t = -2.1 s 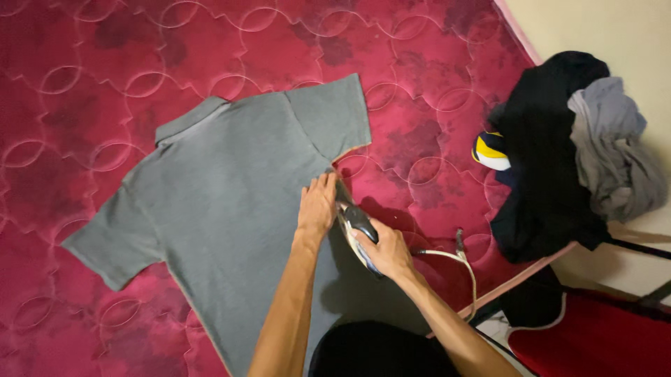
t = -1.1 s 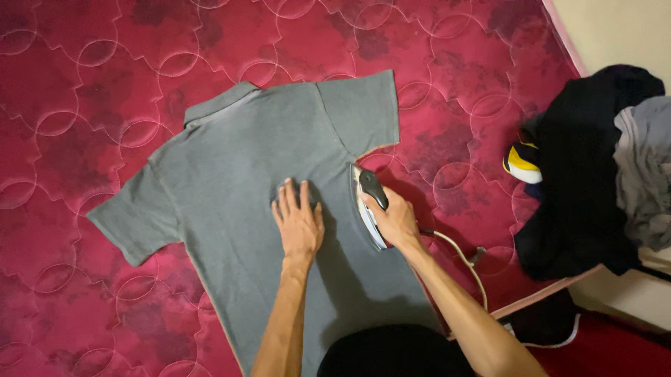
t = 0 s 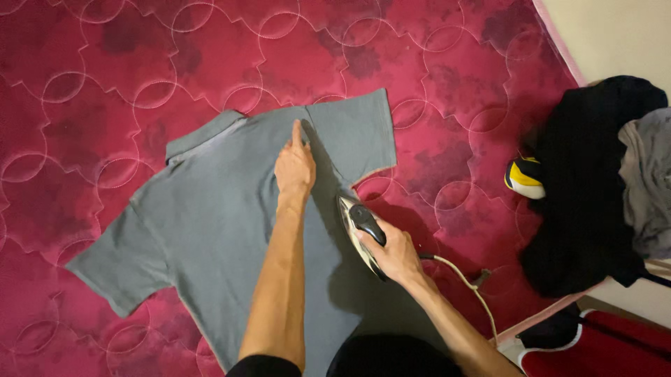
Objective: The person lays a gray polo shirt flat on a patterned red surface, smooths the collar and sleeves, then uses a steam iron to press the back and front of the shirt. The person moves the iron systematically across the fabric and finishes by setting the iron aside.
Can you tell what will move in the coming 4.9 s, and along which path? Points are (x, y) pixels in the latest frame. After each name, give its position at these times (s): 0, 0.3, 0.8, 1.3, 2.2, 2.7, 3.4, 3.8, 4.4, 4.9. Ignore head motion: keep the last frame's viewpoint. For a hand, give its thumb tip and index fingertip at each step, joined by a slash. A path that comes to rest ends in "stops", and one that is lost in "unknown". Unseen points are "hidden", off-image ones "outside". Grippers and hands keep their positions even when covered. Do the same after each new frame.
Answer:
black and white steam iron: (363, 235) (367, 227) (364, 228) (357, 221) (340, 241) (333, 242) (302, 265) (300, 270) (309, 265) (295, 280)
gray polo shirt: (264, 239) (264, 239) (262, 240) (265, 259) stops
left hand: (309, 146)/(295, 120) (306, 124)/(293, 101) (296, 110)/(290, 107) (299, 140)/(281, 117) (274, 285)/(247, 268) (300, 259)/(279, 237) (286, 274)/(264, 254) (297, 298)/(273, 278) (290, 295)/(269, 274) (292, 309)/(270, 287)
right hand: (359, 233)/(367, 220) (360, 227)/(368, 220) (356, 227)/(366, 225) (350, 223)/(357, 209) (328, 235)/(341, 228) (319, 235)/(331, 226) (288, 258)/(302, 248) (282, 264)/(297, 252) (294, 262)/(306, 249) (278, 281)/(290, 263)

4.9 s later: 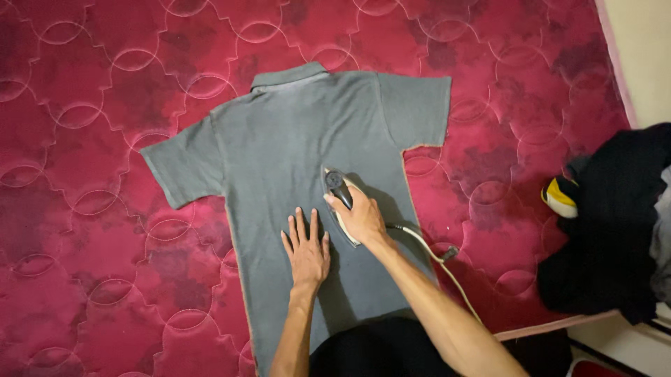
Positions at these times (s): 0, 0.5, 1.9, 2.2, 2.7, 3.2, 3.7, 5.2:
black and white steam iron: (341, 205) (349, 225) (400, 209) (400, 189) (393, 167) (428, 173) (444, 120) (427, 98)
left hand: (326, 236)/(313, 211) (328, 243)/(314, 219) (330, 243)/(313, 220) (340, 219)/(325, 195) (353, 186)/(334, 163) (378, 165)/(357, 144) (399, 156)/(393, 135) (393, 149)/(393, 124)
right hand: (328, 198)/(339, 192) (339, 221)/(351, 204) (398, 196)/(405, 201) (397, 176)/(405, 182) (391, 154)/(400, 157) (431, 161)/(431, 169) (442, 102)/(446, 114) (426, 84)/(431, 93)

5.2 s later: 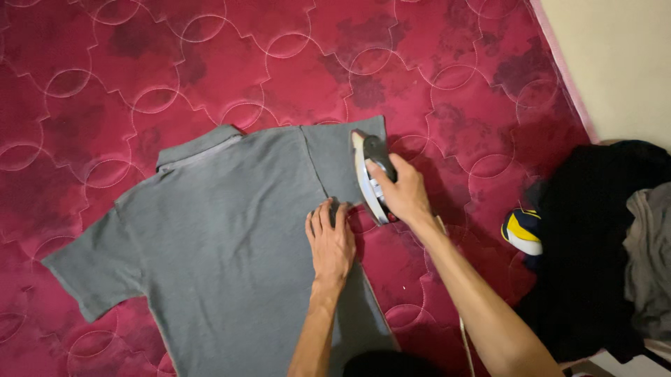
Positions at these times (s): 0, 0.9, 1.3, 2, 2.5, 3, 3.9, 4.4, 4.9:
black and white steam iron: (374, 176) (345, 186) (337, 180) (329, 175) (323, 164) (325, 169) (341, 173) (357, 180) (363, 165)
left hand: (346, 230)/(342, 203) (299, 214)/(285, 194) (298, 206)/(283, 184) (296, 203)/(282, 180) stops
right hand: (370, 164)/(379, 167) (339, 176)/(352, 174) (327, 171)/(342, 171) (317, 164)/(329, 163) (311, 151)/(326, 147) (314, 157)/(332, 152) (331, 161)/(347, 159) (353, 168)/(366, 165) (361, 151)/(371, 151)

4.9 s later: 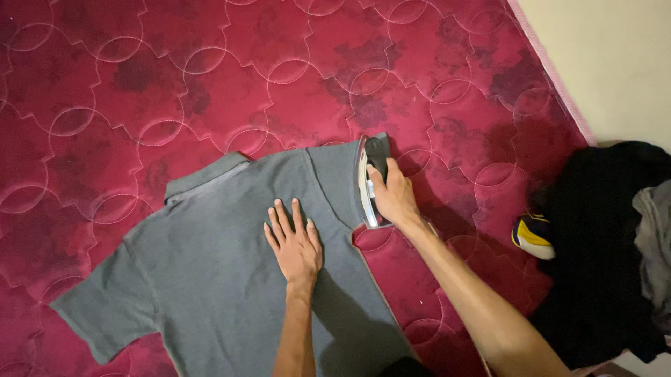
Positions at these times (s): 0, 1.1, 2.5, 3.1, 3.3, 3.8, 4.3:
black and white steam iron: (373, 183) (383, 179) (413, 237) (338, 293) (340, 297) (333, 255) (330, 261)
left hand: (310, 223)/(293, 201) (311, 222)/(295, 199) (295, 328)/(267, 315) (337, 329)/(327, 306) (357, 323)/(331, 295) (347, 255)/(319, 245) (339, 265)/(315, 253)
right hand: (370, 169)/(379, 168) (383, 167)/(391, 166) (414, 214)/(412, 227) (336, 294)/(336, 282) (351, 284)/(350, 282) (385, 250)/(389, 250) (373, 245)/(379, 241)

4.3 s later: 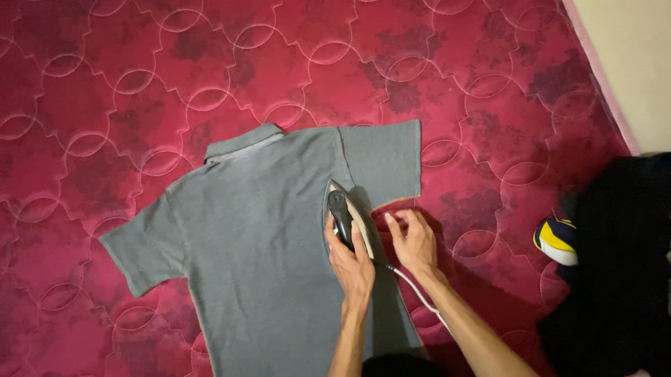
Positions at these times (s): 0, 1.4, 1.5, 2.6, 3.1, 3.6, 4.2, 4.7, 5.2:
black and white steam iron: (346, 221) (324, 181) (321, 173) (314, 158) (318, 159) (317, 164) (321, 161) (317, 155) (317, 154)
gray polo shirt: (281, 258) (280, 249) (278, 249) (272, 242) (272, 242) (272, 242) (281, 235) stops
left hand: (354, 226)/(333, 213) (337, 183)/(317, 172) (333, 169)/(313, 160) (305, 155)/(299, 146) (291, 156)/(283, 134) (288, 145)/(286, 117) (298, 118)/(283, 111) (286, 125)/(276, 117) (277, 128)/(258, 120)
right hand: (389, 217)/(396, 215) (319, 122)/(324, 116) (330, 119)/(334, 115) (339, 158)/(344, 150) (316, 153)/(322, 135) (310, 154)/(321, 134) (315, 154)/(327, 133) (309, 146)/(317, 128) (309, 145)/(317, 126)

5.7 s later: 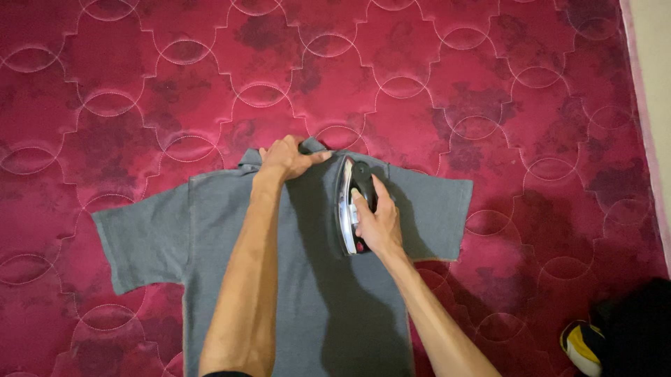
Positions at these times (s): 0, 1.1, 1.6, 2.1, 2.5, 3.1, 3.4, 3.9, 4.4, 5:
black and white steam iron: (358, 206) (344, 209) (339, 218) (338, 211) (334, 213) (327, 226) (328, 226) (335, 217) (326, 230) (311, 225)
gray polo shirt: (296, 285) (291, 301) stops
left hand: (324, 155)/(303, 146) (312, 227)/(299, 198) (313, 230)/(312, 198) (308, 225)/(304, 196) (306, 221)/(290, 193) (273, 211)/(255, 186) (296, 195)/(287, 166) (289, 217)/(273, 191) (291, 238)/(260, 211) (293, 234)/(257, 207)
right hand: (354, 194)/(365, 172) (338, 198)/(346, 173) (333, 207)/(343, 181) (329, 201)/(340, 176) (325, 202)/(338, 178) (320, 217)/(332, 192) (322, 211)/(335, 187) (329, 204)/(346, 183) (318, 213)/(330, 188) (304, 212)/(316, 188)

